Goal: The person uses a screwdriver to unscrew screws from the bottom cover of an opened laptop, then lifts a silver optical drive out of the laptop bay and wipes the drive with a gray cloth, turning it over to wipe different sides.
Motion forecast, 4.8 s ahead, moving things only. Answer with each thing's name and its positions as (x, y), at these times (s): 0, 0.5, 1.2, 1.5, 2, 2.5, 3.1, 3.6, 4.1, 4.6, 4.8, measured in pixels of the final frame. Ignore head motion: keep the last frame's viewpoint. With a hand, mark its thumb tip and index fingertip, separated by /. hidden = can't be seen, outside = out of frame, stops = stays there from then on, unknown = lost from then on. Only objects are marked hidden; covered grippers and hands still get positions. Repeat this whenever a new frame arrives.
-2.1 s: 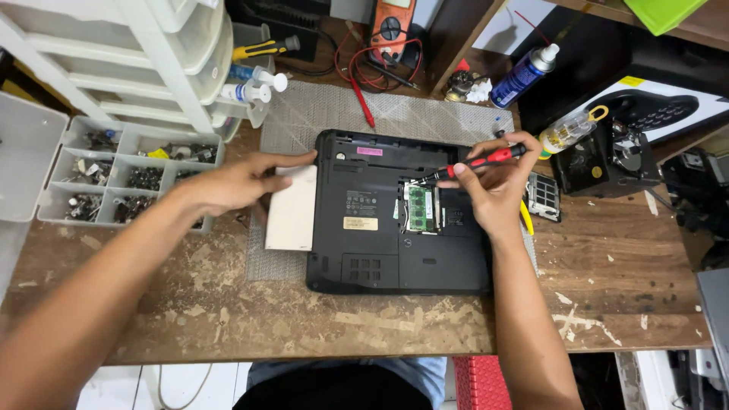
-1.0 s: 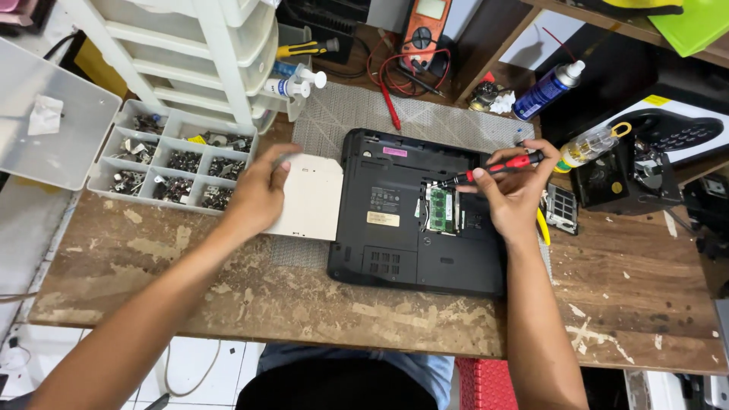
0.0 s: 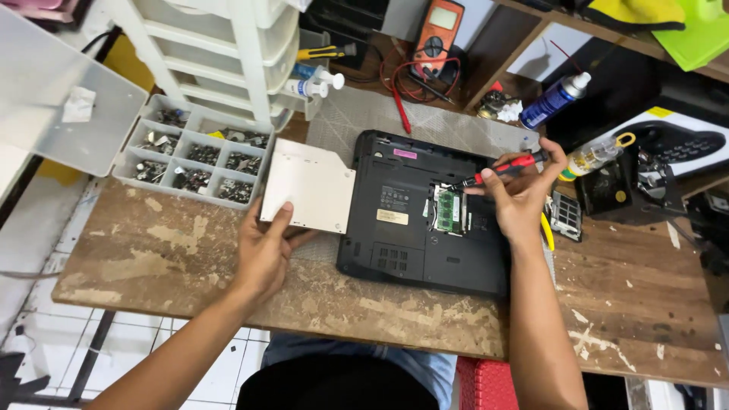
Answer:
silver optical drive: (308, 187) (299, 193) (369, 181) (383, 187) (408, 178) (431, 170) (423, 185) (431, 199) (432, 202) (435, 206) (431, 207)
red and black screwdriver: (501, 170) (496, 168) (542, 200) (542, 196) (542, 193) (511, 202) (512, 210) stops
left hand: (287, 209)/(283, 191) (247, 205)/(266, 219) (311, 161)/(331, 187) (334, 163)/(350, 186) (376, 144)/(387, 167) (411, 137)/(410, 152) (405, 149)/(398, 169) (416, 160)/(408, 179) (417, 157)/(414, 176) (438, 167)/(436, 171) (431, 177)/(433, 164)
right hand: (487, 171)/(544, 141) (489, 171)/(525, 134) (534, 199)/(539, 187) (530, 195)/(534, 182) (521, 192)/(524, 170) (507, 195)/(514, 174) (461, 192)/(455, 191) (466, 197)/(460, 188) (470, 191)/(461, 182) (478, 184)/(466, 169) (478, 183)/(465, 174)

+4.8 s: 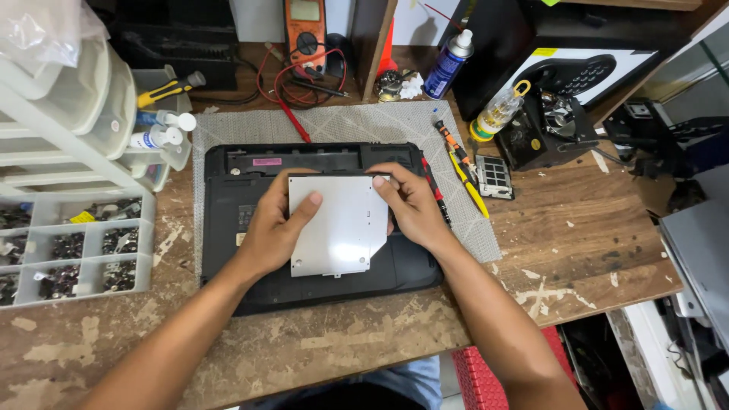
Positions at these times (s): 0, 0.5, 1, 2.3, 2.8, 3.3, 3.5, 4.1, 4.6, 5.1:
silver optical drive: (337, 223) (335, 222) (330, 220) (317, 211) (315, 205) (314, 205) (314, 205) (307, 207) (309, 213) (310, 213)
gray and yellow cloth: hidden hidden outside hidden hidden (549, 88) (514, 222) (400, 220) (394, 229) (399, 220)
left hand: (320, 196)/(322, 178) (309, 183)/(320, 176) (307, 183)/(306, 172) (293, 175)/(293, 170) (291, 169)/(290, 165) (283, 169)/(282, 165) (285, 172)/(280, 165) (288, 174)/(282, 168) (310, 188)/(293, 189) (307, 180)/(294, 189)
right hand: (382, 180)/(367, 174) (379, 181)/(366, 179) (383, 169)/(379, 139) unknown

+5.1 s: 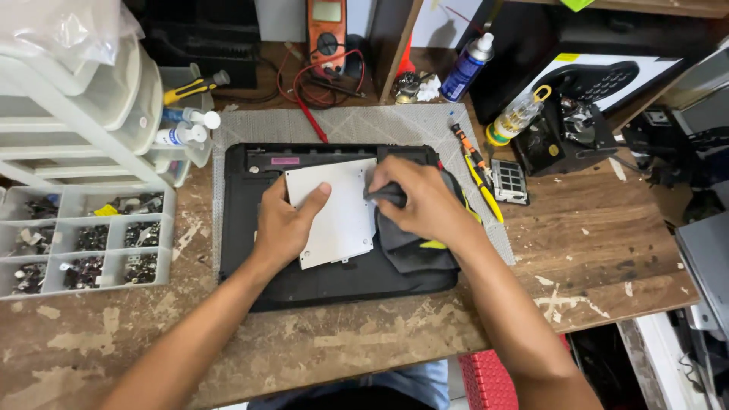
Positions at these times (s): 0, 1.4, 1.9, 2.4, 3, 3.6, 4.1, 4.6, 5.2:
silver optical drive: (331, 212) (331, 204) (312, 193) (311, 188) (333, 215) (319, 199) (317, 200) (337, 221) (312, 196)
gray and yellow cloth: (419, 222) (431, 212) (423, 221) (424, 228) (414, 218) (425, 231) (419, 237) (426, 227) (413, 236)
left hand: (331, 179)/(317, 188) (323, 179)/(307, 183) (301, 172)/(288, 177) (293, 164)/(284, 172) (330, 189)/(317, 183) (305, 173)/(292, 178) (321, 176)/(295, 171) (350, 200)/(316, 180) (308, 171)/(281, 174)
right hand: (377, 203)/(373, 183) (405, 171)/(420, 175) (372, 206)/(368, 196) (377, 211)/(389, 206) (377, 176)/(389, 178) (380, 229)/(383, 219) (390, 208)/(411, 194) (398, 176)/(423, 167) (383, 216)/(398, 185)

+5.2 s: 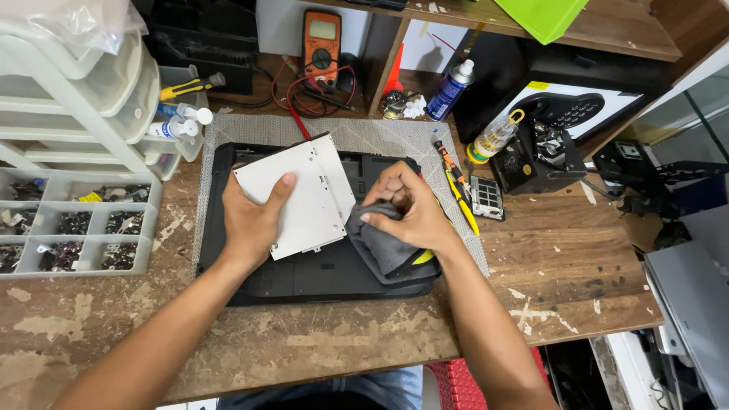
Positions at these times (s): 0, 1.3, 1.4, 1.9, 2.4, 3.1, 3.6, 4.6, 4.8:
silver optical drive: (296, 197) (295, 192) (296, 191) (302, 202) (308, 208) (298, 199) stops
gray and yellow cloth: (390, 240) (396, 242) (400, 239) (387, 226) (385, 214) (388, 230) (397, 231) stops
left hand: (294, 173)/(268, 174) (295, 171)/(265, 171) (295, 174)/(267, 171) (309, 188)/(284, 176) (306, 189)/(283, 174) (290, 180)/(267, 173) (299, 182)/(275, 173) stops
right hand: (362, 220)/(377, 190) (350, 219)/(352, 213) (352, 214)/(351, 209) (343, 187)/(347, 169) (359, 163)/(379, 147) (346, 223)/(344, 201) (352, 221)/(353, 206) (351, 215)/(339, 201) (350, 224)/(338, 211)

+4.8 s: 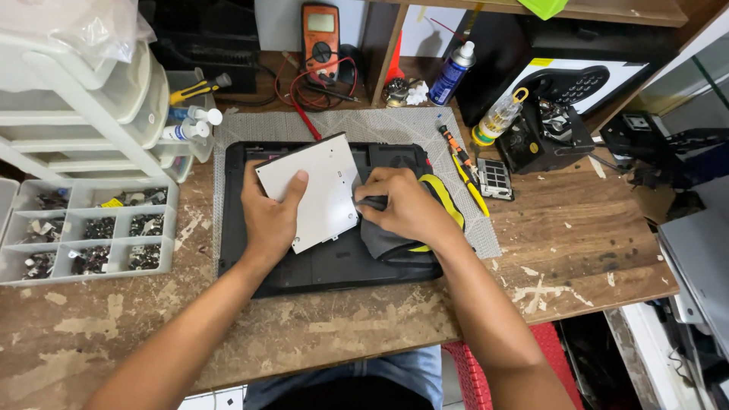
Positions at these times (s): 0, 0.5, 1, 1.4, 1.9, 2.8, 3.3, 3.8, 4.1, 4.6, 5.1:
silver optical drive: (311, 191) (316, 192) (320, 207) (313, 196) (306, 183) (330, 208) (314, 202) (314, 209) (316, 212) (320, 215) (319, 204)
gray and yellow cloth: (407, 220) (413, 220) (396, 213) (394, 213) (414, 225) (380, 234) (378, 216) (382, 220) (370, 217) stops
left hand: (307, 174)/(282, 167) (315, 175)/(291, 170) (331, 199)/(307, 179) (316, 184)/(291, 174) (299, 171)/(271, 167) (323, 187)/(317, 134) (302, 166)/(342, 184) (337, 208)/(340, 168) (321, 179)/(340, 169) (324, 175)/(321, 165) (313, 159)/(308, 161)
right hand: (362, 210)/(350, 199) (367, 208)/(364, 198) (366, 167)/(381, 168) (353, 185)/(368, 172) (378, 196)/(387, 178) (342, 202)/(352, 186) (340, 178)/(345, 173) (345, 178)/(350, 173) (340, 166)/(360, 166) (346, 163)/(371, 157) (344, 191)/(359, 185)

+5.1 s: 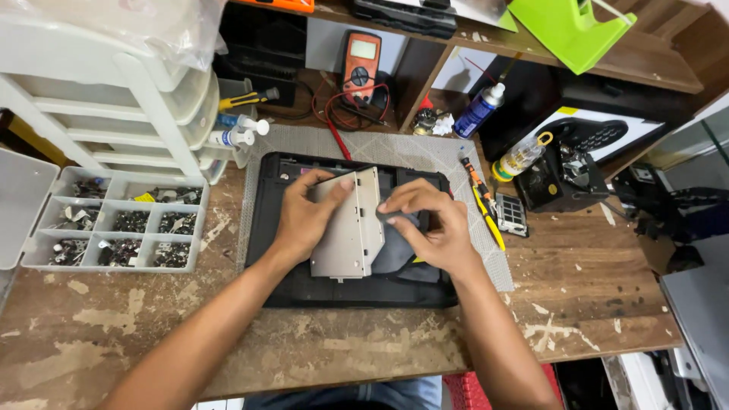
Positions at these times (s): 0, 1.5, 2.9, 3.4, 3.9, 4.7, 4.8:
silver optical drive: (346, 223) (340, 213) (350, 215) (349, 210) (345, 203) stops
gray and yellow cloth: (404, 241) (413, 250) (413, 253) (411, 252) (407, 245) (412, 256) (411, 257)
left hand: (347, 179)/(339, 180) (316, 167)/(314, 180) (335, 180)/(328, 180) (355, 200)/(333, 182) (354, 203)/(342, 189) (343, 190)/(333, 193) (339, 187)/(330, 190)
right hand: (385, 216)/(402, 212) (389, 249)/(411, 246) (396, 233)/(396, 220) (401, 228)/(394, 215) (395, 209)/(402, 195) (394, 223)/(387, 213) (393, 227)/(386, 217)

